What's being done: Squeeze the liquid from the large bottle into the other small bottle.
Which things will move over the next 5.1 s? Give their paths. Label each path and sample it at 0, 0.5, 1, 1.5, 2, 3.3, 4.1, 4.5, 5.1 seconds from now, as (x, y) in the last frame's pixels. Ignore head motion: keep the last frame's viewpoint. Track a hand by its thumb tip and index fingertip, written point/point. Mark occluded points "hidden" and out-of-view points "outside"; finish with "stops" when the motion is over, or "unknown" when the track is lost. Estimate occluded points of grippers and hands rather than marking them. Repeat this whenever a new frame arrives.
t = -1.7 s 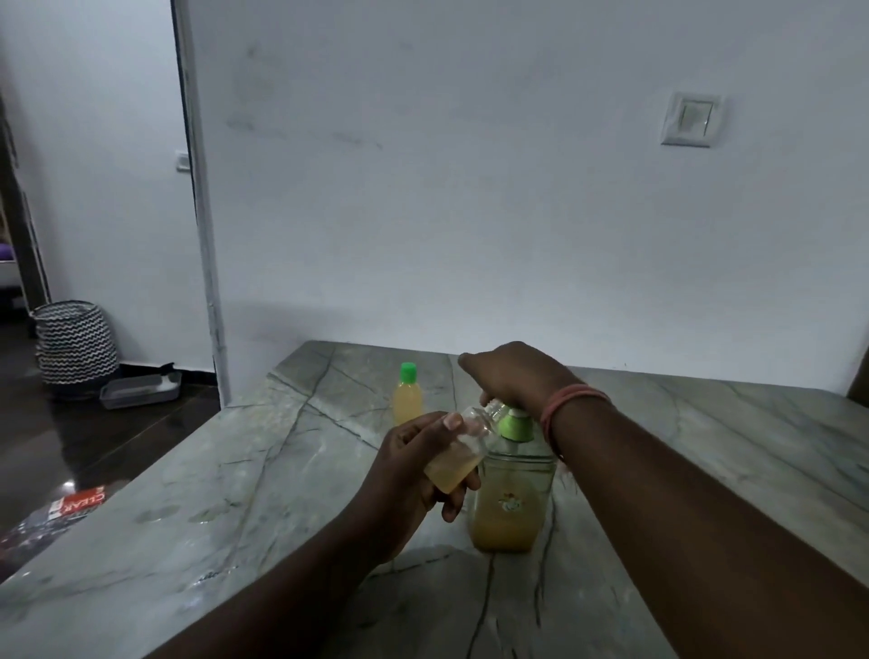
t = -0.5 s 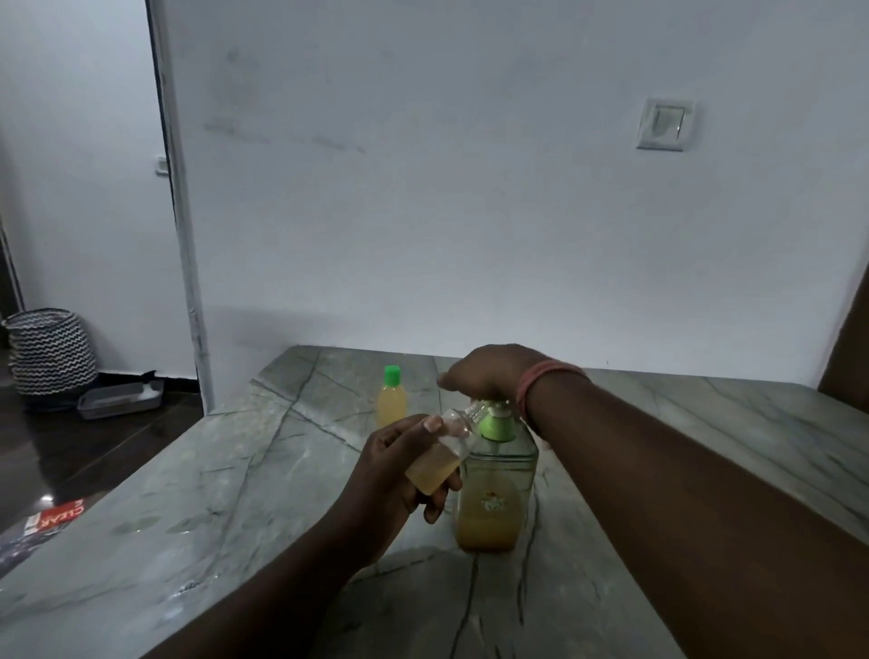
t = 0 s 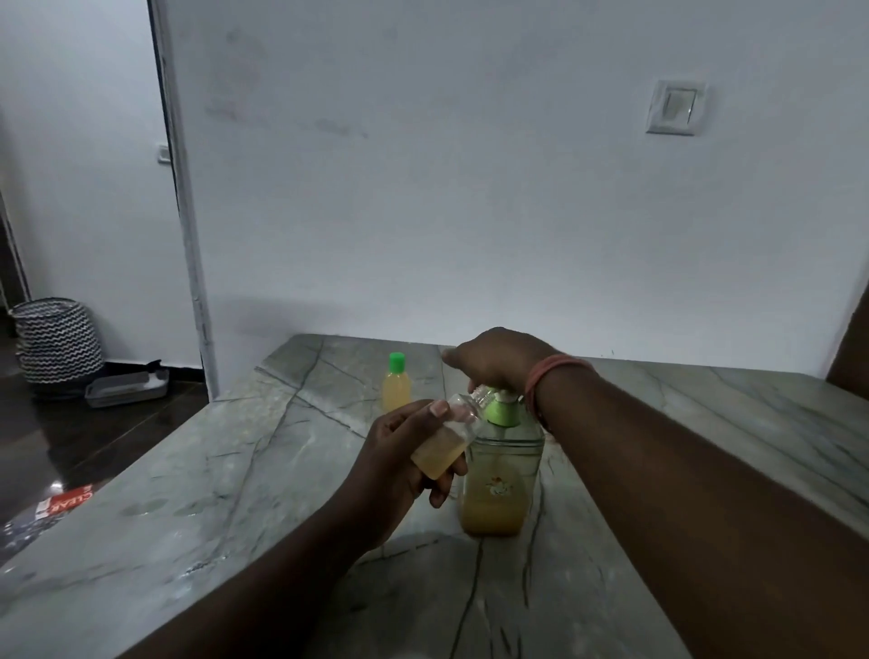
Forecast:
right hand: (448, 348)/(462, 371) (445, 338)/(464, 358) (444, 335)/(465, 356) (450, 331)/(470, 360) (454, 336)/(467, 370) (479, 333)/(473, 364) (467, 327)/(474, 362) (465, 322)/(474, 366) (460, 330)/(473, 363)

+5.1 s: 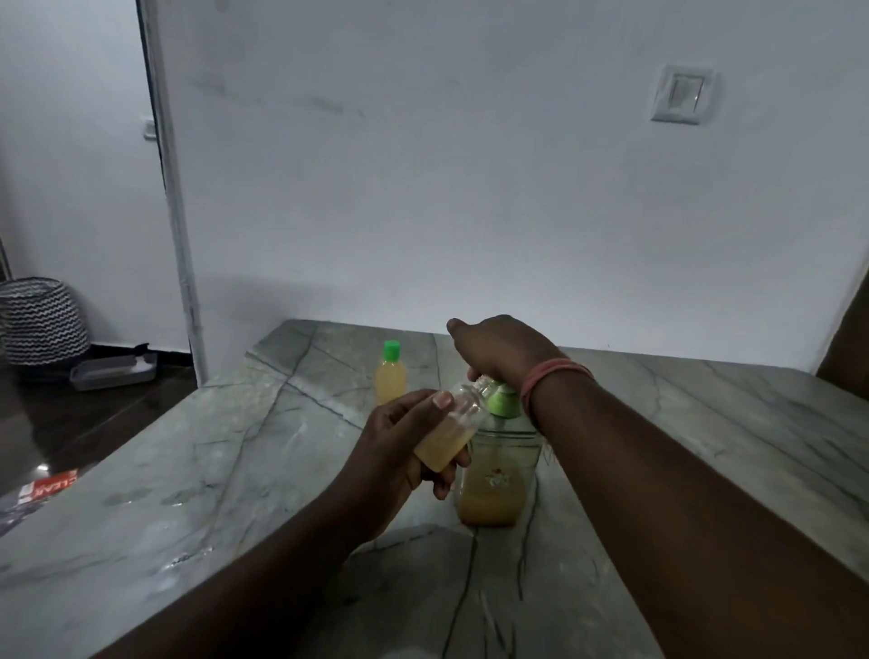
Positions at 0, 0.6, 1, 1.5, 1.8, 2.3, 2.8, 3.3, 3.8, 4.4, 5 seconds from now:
right hand: (457, 320)/(469, 354) (455, 321)/(466, 356) (453, 319)/(465, 353) (459, 323)/(467, 362) (459, 325)/(471, 346) (455, 323)/(468, 355) (453, 321)/(468, 350) (454, 324)/(468, 348) (451, 320)/(468, 348) (472, 322)/(471, 354) (481, 325)/(468, 364)

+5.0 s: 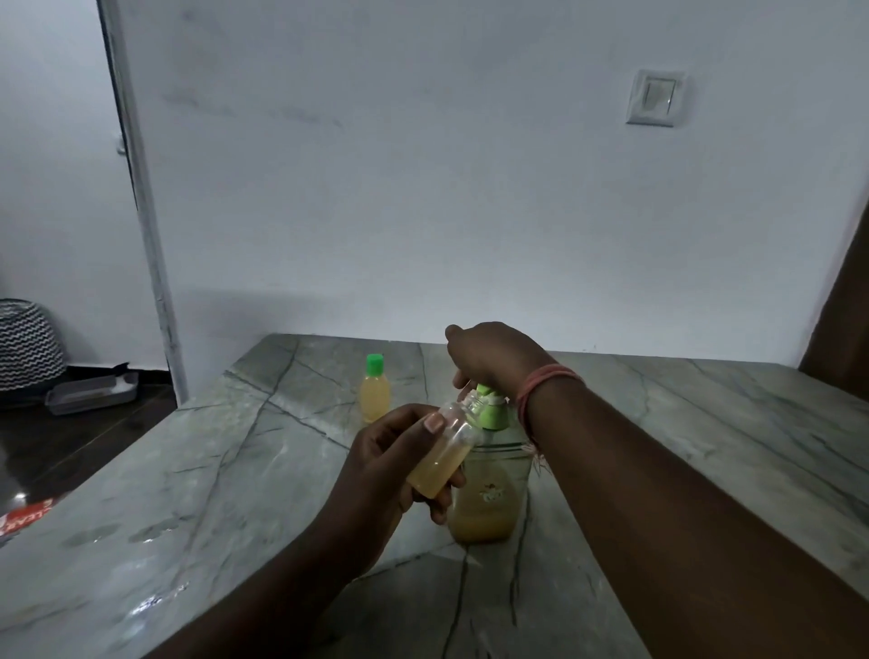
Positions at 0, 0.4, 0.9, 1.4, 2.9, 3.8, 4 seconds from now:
right hand: (464, 335)/(453, 376) (464, 345)/(450, 367) (464, 347)/(464, 377) (460, 345)/(466, 376) (445, 344)/(459, 363) (455, 349)/(472, 367) (455, 346)/(466, 369)

